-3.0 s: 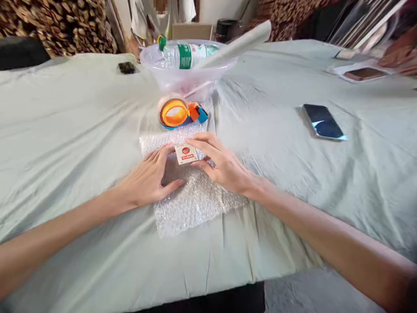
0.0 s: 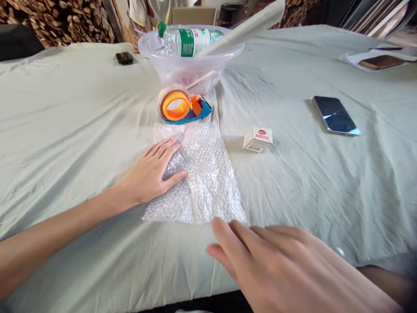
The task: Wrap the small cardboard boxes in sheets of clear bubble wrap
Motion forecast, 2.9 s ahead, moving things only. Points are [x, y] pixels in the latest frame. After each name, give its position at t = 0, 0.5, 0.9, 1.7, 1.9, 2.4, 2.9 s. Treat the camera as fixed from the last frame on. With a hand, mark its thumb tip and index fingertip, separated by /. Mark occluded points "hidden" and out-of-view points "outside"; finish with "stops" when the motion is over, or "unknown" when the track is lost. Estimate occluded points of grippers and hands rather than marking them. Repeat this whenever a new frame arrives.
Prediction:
small white cardboard box with red logo: [258, 139] [258, 139] [258, 139] [251, 139] [241, 138] [236, 129] [234, 129]
left hand: [185, 172]/[181, 147] [185, 174]/[179, 146] [184, 173]/[179, 145] [173, 170]/[178, 146] [173, 170]/[178, 146] [178, 165]/[179, 145] [178, 169]/[179, 149]
right hand: [222, 242]/[221, 249] [231, 249]/[214, 191] [208, 216]/[200, 190] [251, 145]/[249, 136] [246, 146]/[238, 130] [235, 136]/[227, 117] [233, 136]/[227, 120]

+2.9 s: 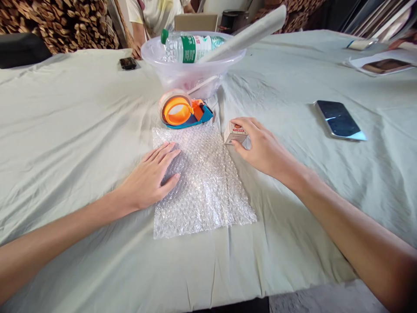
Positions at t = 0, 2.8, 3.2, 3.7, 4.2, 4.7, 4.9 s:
small white cardboard box with red logo: [236, 134] [235, 136] [235, 136] [235, 136] [240, 133] [191, 157] [191, 157]
left hand: [179, 173]/[180, 153] [178, 173]/[177, 152] [178, 173]/[178, 153] [180, 172]/[179, 153] [181, 175]/[179, 148] [177, 168]/[178, 144] [161, 154]/[166, 136]

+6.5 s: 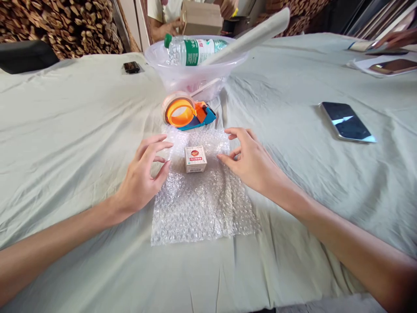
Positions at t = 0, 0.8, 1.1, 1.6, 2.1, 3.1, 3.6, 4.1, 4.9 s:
clear bubble wrap sheet: [201, 189] [202, 187] [200, 186] [197, 185] [197, 186] [189, 197] [191, 199] [191, 197] [194, 196]
left hand: [167, 161]/[173, 147] [164, 161]/[176, 164] [171, 164]/[178, 161] [168, 158]/[175, 153] [167, 158]/[175, 155] [179, 165]/[184, 159] [181, 169]/[193, 163] [187, 163]/[173, 135] [196, 164]/[192, 146]
right hand: [219, 155]/[221, 133] [216, 155]/[218, 136] [217, 147]/[226, 131] [220, 142]/[232, 148] [208, 148]/[207, 160] [194, 178]/[187, 172] [195, 174]/[187, 175] [193, 172]/[199, 152] [190, 178]/[192, 141]

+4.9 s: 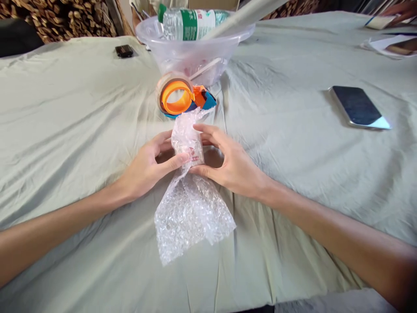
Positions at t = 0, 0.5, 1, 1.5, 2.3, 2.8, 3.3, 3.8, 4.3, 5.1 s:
clear bubble wrap sheet: [191, 188] [187, 190] [194, 185] [191, 198] [188, 198] [194, 199] [195, 203] [207, 195] [190, 201] [194, 194]
left hand: [194, 152]/[190, 134] [194, 155]/[192, 148] [190, 153]/[194, 148] [183, 160]/[195, 141] [174, 166]/[196, 154] [176, 168]/[188, 164] [172, 166]/[192, 151] [185, 165]/[188, 157] [175, 165]/[190, 152] [180, 161]/[186, 162]
right hand: [187, 169]/[190, 128] [187, 159]/[198, 135] [184, 156]/[194, 142] [195, 156]/[189, 142] [214, 165]/[183, 150] [208, 166]/[190, 157] [208, 164]/[187, 156] [202, 156]/[190, 154] [208, 162]/[187, 155] [202, 164]/[189, 161]

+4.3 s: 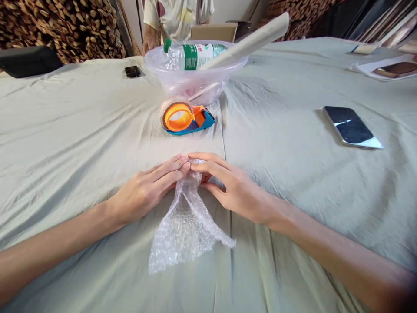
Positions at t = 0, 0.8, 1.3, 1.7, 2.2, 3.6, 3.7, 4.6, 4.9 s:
clear bubble wrap sheet: [188, 217] [192, 209] [198, 207] [205, 202] [205, 192] [194, 166] [194, 165] [190, 167] [190, 172]
left hand: [175, 180]/[189, 169] [180, 176]/[185, 178] [180, 177]/[181, 181] [185, 176]/[180, 184] [180, 177]/[191, 179] [181, 173]/[189, 175] [181, 176]/[189, 174] [177, 180]/[190, 171] [177, 181]/[191, 169]
right hand: [206, 178]/[186, 172] [200, 180]/[188, 177] [197, 177]/[188, 177] [196, 180]/[189, 181] [197, 176]/[191, 183] [189, 166]/[196, 176] [185, 168]/[200, 174] [196, 175]/[192, 183] [194, 174]/[188, 164]

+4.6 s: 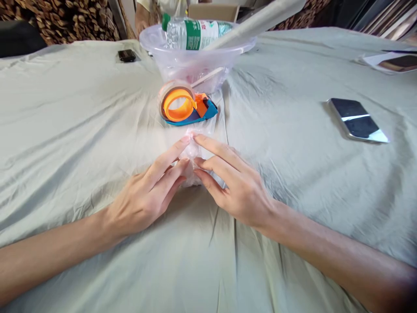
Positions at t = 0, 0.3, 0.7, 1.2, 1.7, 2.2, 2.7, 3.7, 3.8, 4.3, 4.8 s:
clear bubble wrap sheet: [193, 159] [192, 164] [190, 160] [190, 165] [188, 166] [188, 169] [193, 175] [195, 173] [198, 174] [194, 172] [193, 173]
left hand: [177, 173]/[193, 163] [178, 174]/[194, 160] [174, 174]/[198, 151] [178, 177]/[198, 148] [188, 179]/[188, 151] [190, 184]/[185, 157] [189, 183]/[188, 173] [190, 182]/[201, 171] [191, 183]/[199, 170] [190, 184]/[191, 167] [189, 188]/[194, 168]
right hand: [199, 168]/[195, 176] [197, 167]/[190, 156] [197, 167]/[188, 155] [187, 182]/[193, 153] [185, 184]/[184, 155] [187, 184]/[185, 160] [193, 195]/[194, 177] [207, 170]/[195, 166] [205, 171]/[196, 164] [222, 151]/[207, 143] outside

